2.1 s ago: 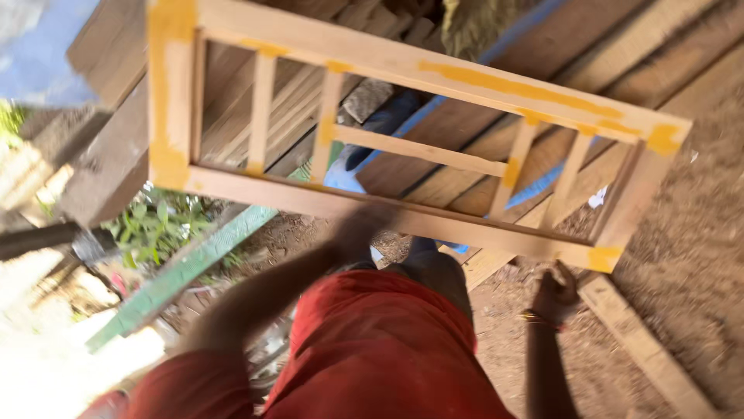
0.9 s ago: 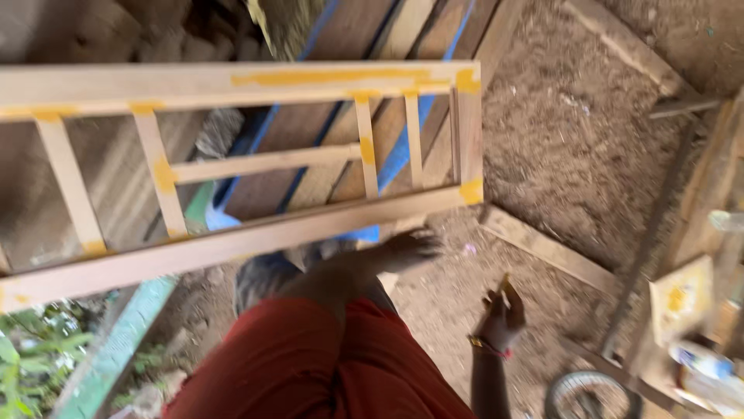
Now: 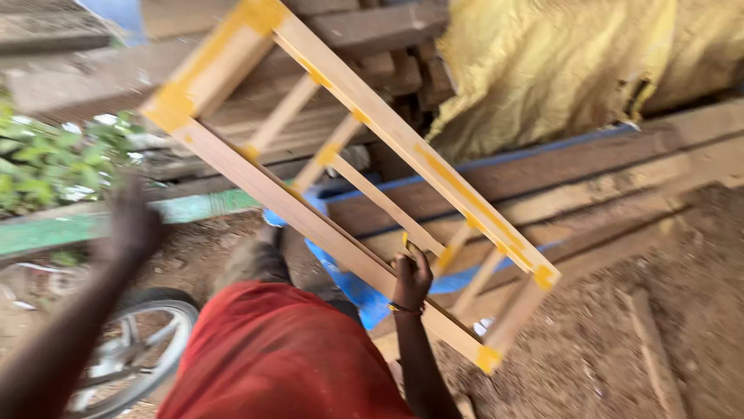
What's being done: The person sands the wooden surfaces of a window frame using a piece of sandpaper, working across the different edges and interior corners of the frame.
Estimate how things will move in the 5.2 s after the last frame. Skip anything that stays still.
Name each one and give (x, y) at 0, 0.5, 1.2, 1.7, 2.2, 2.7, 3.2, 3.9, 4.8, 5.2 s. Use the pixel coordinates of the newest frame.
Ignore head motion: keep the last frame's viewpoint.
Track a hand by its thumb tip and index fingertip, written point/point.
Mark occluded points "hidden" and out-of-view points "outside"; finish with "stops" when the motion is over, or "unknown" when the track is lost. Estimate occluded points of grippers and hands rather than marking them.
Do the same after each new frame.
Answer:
flat metal putty scraper with yellow tip: (407, 248) (360, 298) (329, 215) (269, 183) (208, 112) (222, 102) (250, 93) (290, 77) (324, 51) (354, 44)
left hand: (162, 215)/(154, 199) (129, 155)/(103, 109) (179, 139)/(185, 81) (191, 134)/(204, 76) (182, 129)/(203, 84) (188, 118)/(207, 87) (190, 114)/(209, 81) (190, 111)/(207, 76) (191, 114)/(208, 81) (189, 119)/(206, 83)
right hand: (401, 255)/(406, 244) (367, 285)/(373, 278) (336, 202)/(338, 191) (275, 165)/(270, 158) (205, 124)/(206, 98) (221, 108)/(223, 86) (249, 100)/(248, 78) (287, 81)/(287, 62) (326, 70)/(320, 47) (340, 53)/(351, 50)

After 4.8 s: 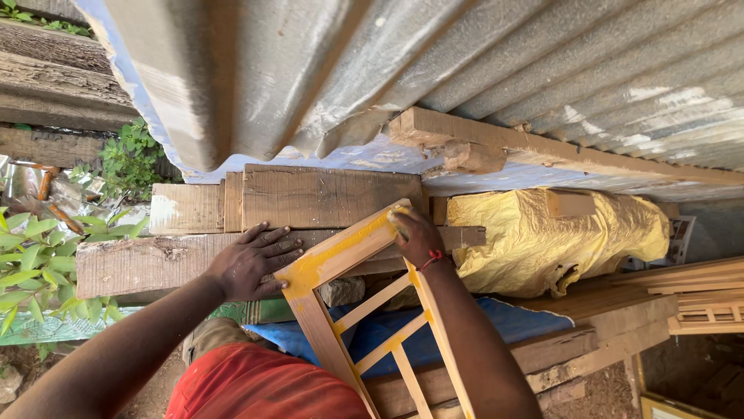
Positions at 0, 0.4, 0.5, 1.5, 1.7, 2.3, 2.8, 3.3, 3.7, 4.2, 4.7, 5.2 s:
flat metal putty scraper with yellow tip: (399, 221) (416, 209) (412, 209) (345, 273) (326, 283) (323, 304) (317, 301) (309, 292) (305, 304) (309, 302) (298, 295) (320, 291)
left hand: (288, 288)/(302, 250) (285, 292)/(299, 251) (285, 297)/(298, 253) (275, 290)/(290, 246) (274, 296)/(288, 245) (272, 291)/(294, 247) (280, 298)/(300, 258) (277, 299)/(295, 256) (276, 298)/(299, 257) (279, 295)/(300, 258) stops
right hand: (398, 238)/(395, 217) (404, 216)/(409, 209) (401, 205)/(405, 207) (331, 252)/(334, 260) (314, 264)/(316, 271) (319, 314)/(325, 295) (308, 319)/(312, 296) (299, 293)/(312, 284) (295, 310)/(302, 297) (302, 312)/(309, 292) (289, 300)/(299, 287) (311, 290)/(319, 281)

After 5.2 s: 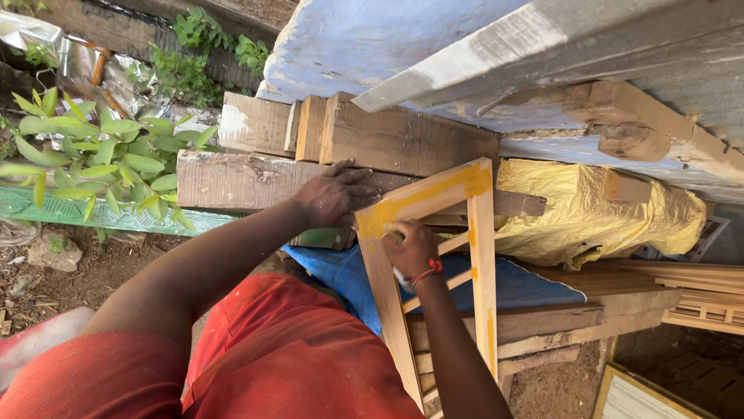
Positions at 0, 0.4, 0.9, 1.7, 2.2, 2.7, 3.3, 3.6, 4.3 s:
flat metal putty scraper with yellow tip: (394, 235) (387, 230) (383, 226) (382, 214) (410, 218) (375, 243) (372, 249) (372, 246) (389, 253)
right hand: (386, 232)/(392, 224) (380, 238)/(390, 216) (379, 235)/(384, 212) (375, 215)/(383, 206) (399, 221)/(406, 214) (368, 250)/(378, 228) (369, 252)/(375, 244) (368, 246)/(373, 240) (385, 260)/(390, 241)

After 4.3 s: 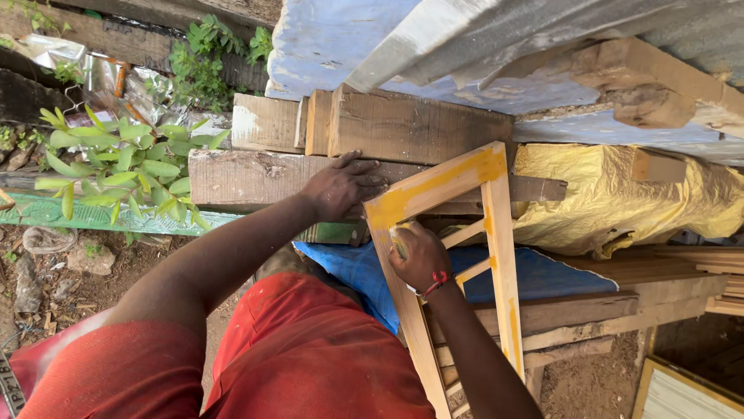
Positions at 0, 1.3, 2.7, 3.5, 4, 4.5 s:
flat metal putty scraper with yellow tip: (399, 241) (428, 300) (460, 193) (455, 197) (458, 177) (467, 183)
left hand: (361, 216)/(382, 190) (398, 242)/(403, 222) (435, 175)/(448, 153) (440, 174)/(453, 146) (436, 173)/(447, 141) (436, 172)/(450, 137)
right hand: (395, 248)/(398, 228) (438, 287)/(432, 277) (446, 204)/(458, 189) (449, 189)/(450, 189) (455, 171)/(463, 173) (459, 180)/(468, 172)

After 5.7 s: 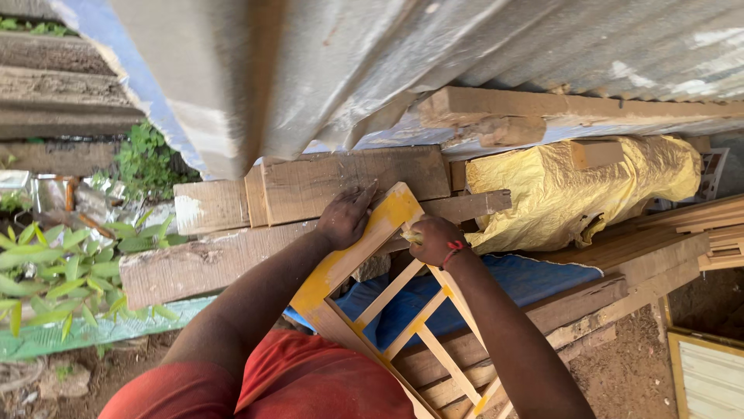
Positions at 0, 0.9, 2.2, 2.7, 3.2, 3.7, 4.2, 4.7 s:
flat metal putty scraper with yellow tip: (412, 235) (419, 212) (442, 316) (423, 318) (422, 332) (433, 293) (424, 237) (425, 249)
left hand: (368, 215)/(372, 183) (367, 212)/(370, 182) (405, 184)/(399, 175) (426, 208)/(425, 207) (408, 305)/(443, 292) (360, 248)/(379, 231) (345, 198)/(337, 175) (341, 195)/(337, 170)
right hand: (412, 244)/(414, 232) (415, 220)/(415, 204) (442, 304)/(443, 293) (445, 306)/(428, 291) (441, 313)/(413, 306) (453, 280)/(433, 267) (440, 226)/(429, 216) (440, 238)/(427, 227)

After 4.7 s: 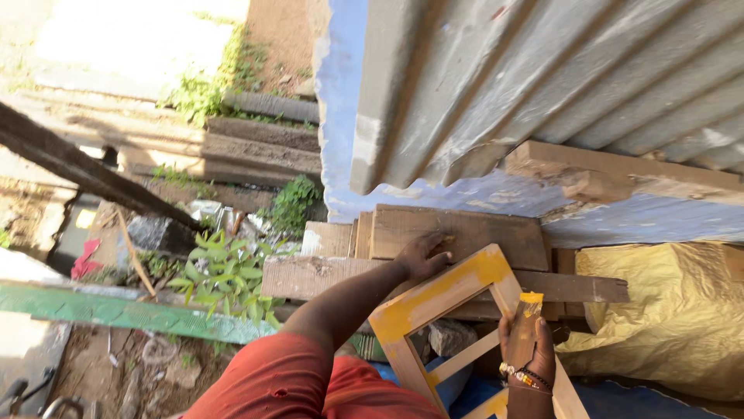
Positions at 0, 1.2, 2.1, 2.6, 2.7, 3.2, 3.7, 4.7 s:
flat metal putty scraper with yellow tip: (524, 331) (493, 308) (505, 297) (488, 298) (478, 305) (489, 410) outside outside
left hand: (448, 258)/(447, 238) (455, 267)/(463, 252) (456, 271)/(462, 263) (454, 267)/(461, 265) (452, 266)/(462, 265) (470, 269)/(477, 247) (434, 303)/(441, 271) (459, 350)/(446, 343)
right hand: (542, 322)/(529, 309) (484, 315)/(497, 299) (494, 297)/(503, 291) (481, 296)/(483, 294) (477, 301)/(476, 310) (491, 388)/(482, 375) outside/(502, 400) outside

